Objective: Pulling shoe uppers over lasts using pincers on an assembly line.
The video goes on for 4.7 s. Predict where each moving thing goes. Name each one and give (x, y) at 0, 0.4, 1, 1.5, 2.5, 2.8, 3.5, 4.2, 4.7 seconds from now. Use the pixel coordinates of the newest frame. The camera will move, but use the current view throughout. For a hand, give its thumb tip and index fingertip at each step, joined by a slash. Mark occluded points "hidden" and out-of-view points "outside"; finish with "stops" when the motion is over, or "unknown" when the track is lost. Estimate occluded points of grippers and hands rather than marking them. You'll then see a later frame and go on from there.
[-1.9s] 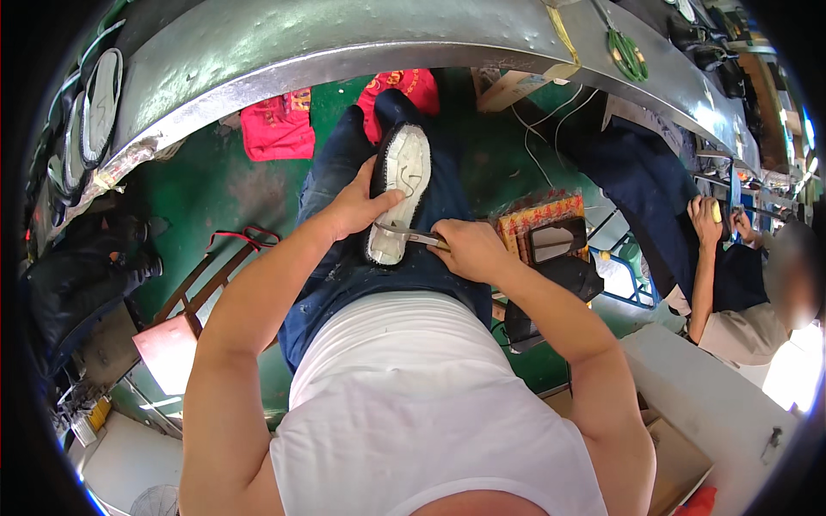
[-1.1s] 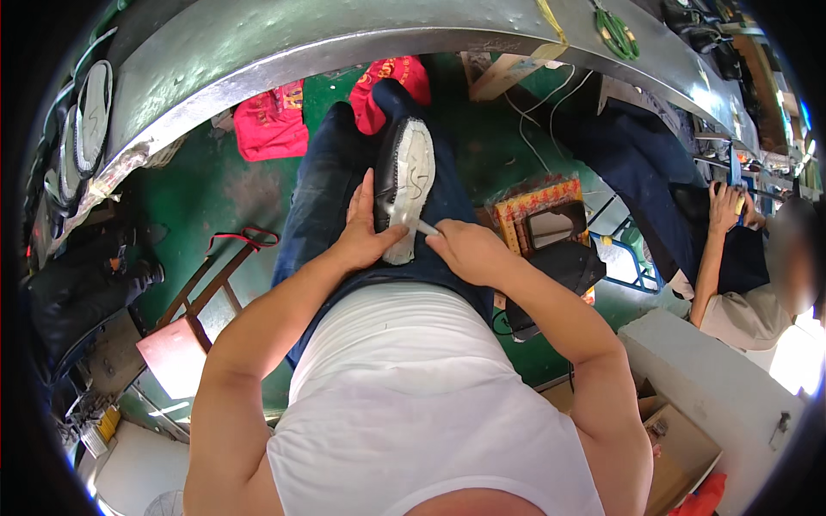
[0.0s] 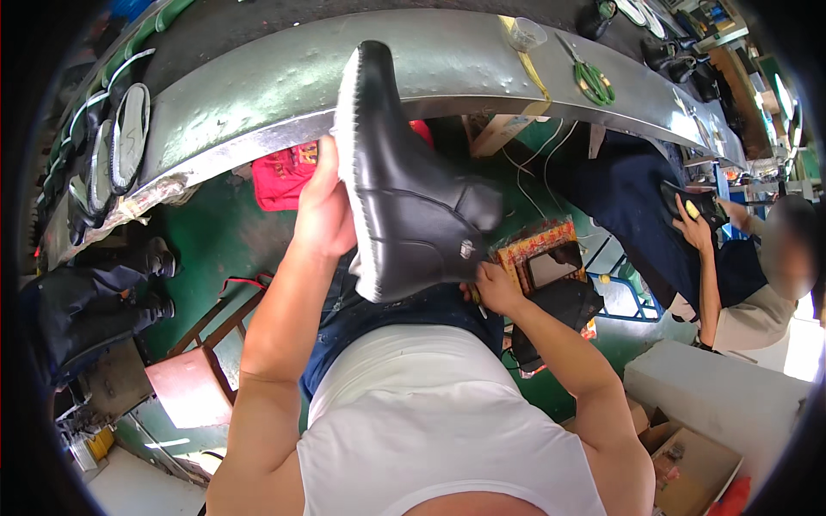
metal lasting pincers: (470, 292) (448, 297) (444, 294) (441, 293) (480, 269) (458, 250) (462, 291) (448, 288) (461, 288)
black boot on last with rope: (407, 187) (395, 206) (393, 216) (388, 232) (387, 232) (395, 244) (392, 255) (392, 221) (376, 194)
left hand: (320, 134)/(382, 124) (339, 173)/(399, 178) (339, 186)/(394, 189) (355, 194)/(394, 208) (355, 196)/(387, 209) (376, 205)/(373, 215) (392, 222)/(379, 235) (358, 202)/(395, 202) (278, 209)/(311, 157)
right hand: (469, 261)/(462, 280) (460, 306)/(472, 289) (432, 273)/(431, 237) (475, 315)/(466, 283) (492, 298)/(485, 285) (498, 267)/(491, 231) (509, 319)/(510, 308) (473, 315)/(475, 291) (486, 183)/(423, 189)

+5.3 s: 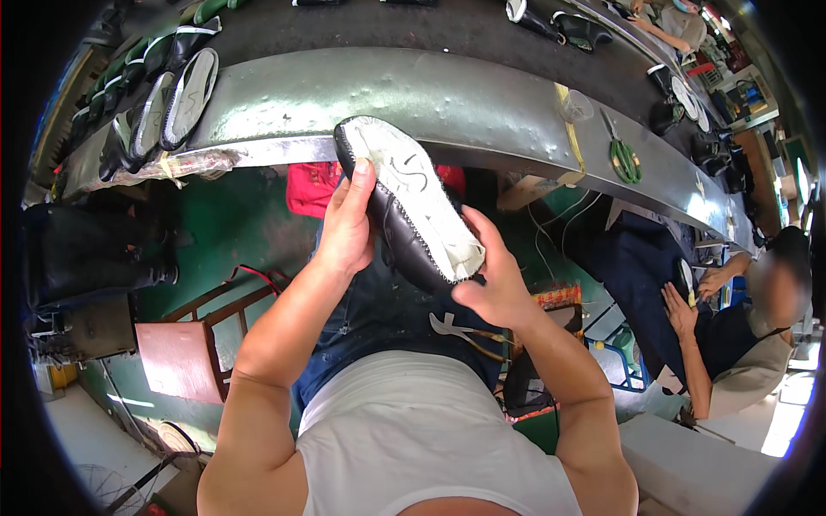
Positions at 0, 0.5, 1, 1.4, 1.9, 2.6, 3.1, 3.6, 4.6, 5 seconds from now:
black boot on last with rope: (408, 204) (387, 192) (439, 111) (470, 31) (501, 47) (501, 51) (504, 51) (509, 52) (513, 53) (516, 54)
black ankle boot on last: outside outside outside outside outside outside outside outside (347, 39) (324, 73)
left hand: (358, 156)/(391, 154) (410, 189)/(382, 155) (397, 35)/(422, 60) (478, 42)/(452, 9) (439, 7)/outside (355, 1)/outside (421, 23)/(418, 20) (344, 1)/outside (336, 50)/(306, 30) (288, 8)/(280, 26)
right hand: (442, 289)/(465, 211) (428, 230)/(433, 206) (496, 114)/(479, 95) (492, 48)/(497, 33) (502, 73)/(520, 60) (496, 70)/(519, 58) (495, 71)/(522, 56) (494, 72)/(524, 57) (500, 73)/(529, 62) (497, 74)/(531, 59)

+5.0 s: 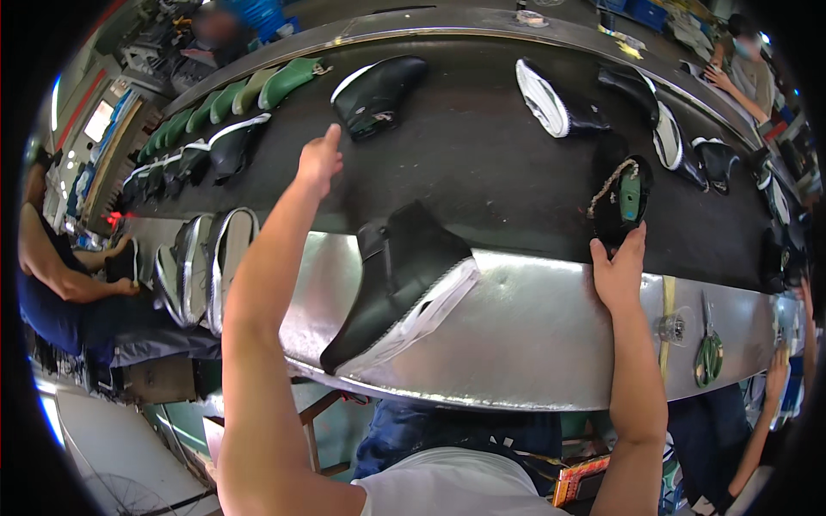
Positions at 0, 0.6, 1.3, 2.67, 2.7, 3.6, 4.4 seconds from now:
metal lasting pincers: (519, 449) (519, 449) (519, 449) (502, 456) (503, 455) (520, 408) (503, 413)
black ankle boot on last: (376, 95) (400, 94) outside outside outside (473, 492) (475, 483)
left hand: (337, 125)/(334, 141) (373, 88)/(377, 99) (337, 364)/(380, 337) (484, 459)/(488, 417) (484, 463)/(489, 421) (477, 435)/(485, 408) (484, 433)/(493, 408)
right hand: (599, 242)/(640, 219) (603, 231)/(654, 213) (422, 423)/(423, 411) (508, 502)/(522, 476) (511, 507)/(524, 481) (513, 480)/(507, 470) (506, 474)/(515, 468)

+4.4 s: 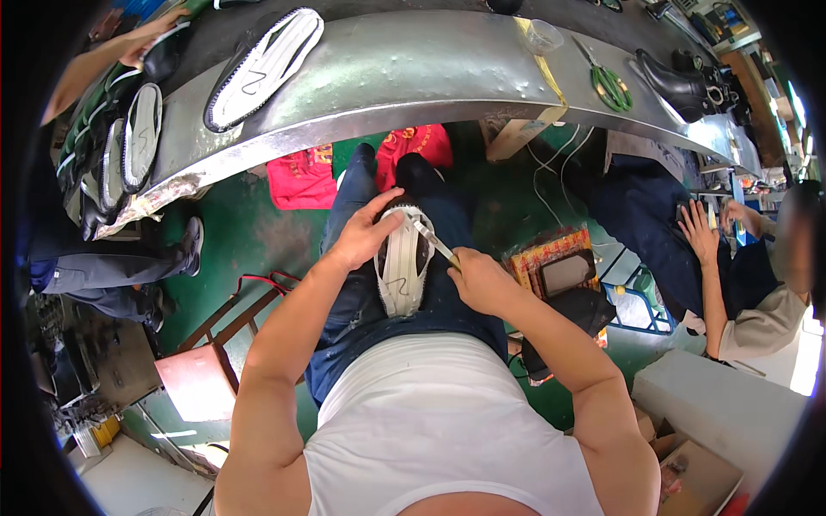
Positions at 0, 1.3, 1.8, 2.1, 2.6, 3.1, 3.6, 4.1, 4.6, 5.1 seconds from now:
metal lasting pincers: (436, 241) (435, 257) (441, 260) (441, 238) (429, 216) (433, 254) (497, 245) (458, 270) (445, 253) (452, 258)
black ankle boot on last: (403, 255) (420, 253) (420, 243) (421, 243) (421, 247) (418, 249) (393, 220) (424, 245) (428, 245) (434, 244)
left hand: (402, 216)/(404, 192) (392, 275)/(385, 239) (385, 234)/(386, 232) (398, 244)/(386, 220) (419, 263)/(413, 225) (410, 278)/(382, 239) (398, 206)/(368, 158) (409, 258)/(398, 226) (407, 244)/(404, 239) (414, 259)/(412, 256)
right hand: (450, 268)/(459, 262) (462, 289)/(470, 275) (459, 291)/(462, 276) (458, 266)/(463, 254) (440, 236)/(452, 237) (442, 270)/(456, 271) (489, 278)/(482, 267) (473, 302)/(480, 299) (461, 281)/(463, 280) (480, 279)/(485, 271)

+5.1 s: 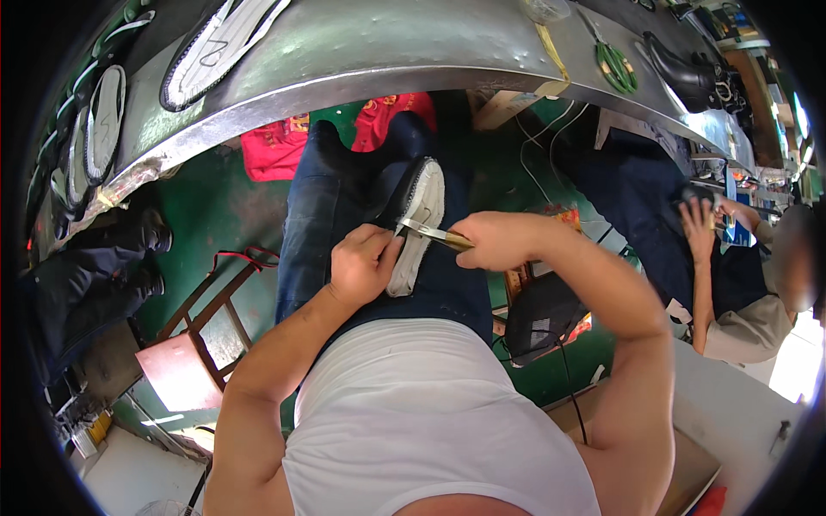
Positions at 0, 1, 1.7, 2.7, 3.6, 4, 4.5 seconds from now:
metal lasting pincers: (434, 233) (444, 223) (450, 193) (423, 251) (453, 230) stops
black ankle boot on last: (413, 224) (407, 219) (415, 219) (406, 219) outside outside outside
black ankle boot on last: (222, 49) (222, 49) (222, 49) (222, 49) (222, 49) (222, 49) (200, 51)
left hand: (392, 241)/(389, 238) (407, 233)/(378, 185) (411, 227)/(415, 189) (398, 261)/(371, 202) outside outside outside
right hand: (462, 265)/(468, 255) (464, 236)/(464, 211) (457, 217)/(457, 236) (441, 265)/(455, 265) (465, 238)/(447, 258) (467, 234)/(446, 256) (460, 238)/(443, 258)

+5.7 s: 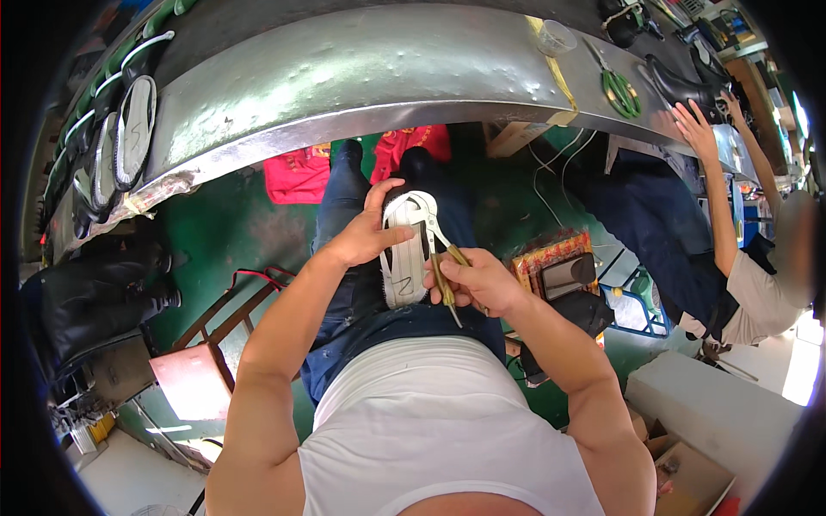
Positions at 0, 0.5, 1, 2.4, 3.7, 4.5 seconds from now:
metal lasting pincers: (435, 248) (440, 232) (430, 217) (452, 212) (437, 277) (437, 273)
black ankle boot on last: (407, 249) (407, 248) (403, 244) (411, 245) (422, 242) (423, 237)
left hand: (407, 233)/(398, 180) (405, 226)/(401, 181) (394, 202)/(399, 175) (411, 204)/(405, 180) (421, 289)/(382, 237) (382, 238)/(387, 231)
right hand: (442, 265)/(433, 273) (445, 264)/(438, 260) (436, 242)/(440, 238) (456, 242)/(459, 248) (474, 296)/(464, 270) (456, 293)/(454, 279)

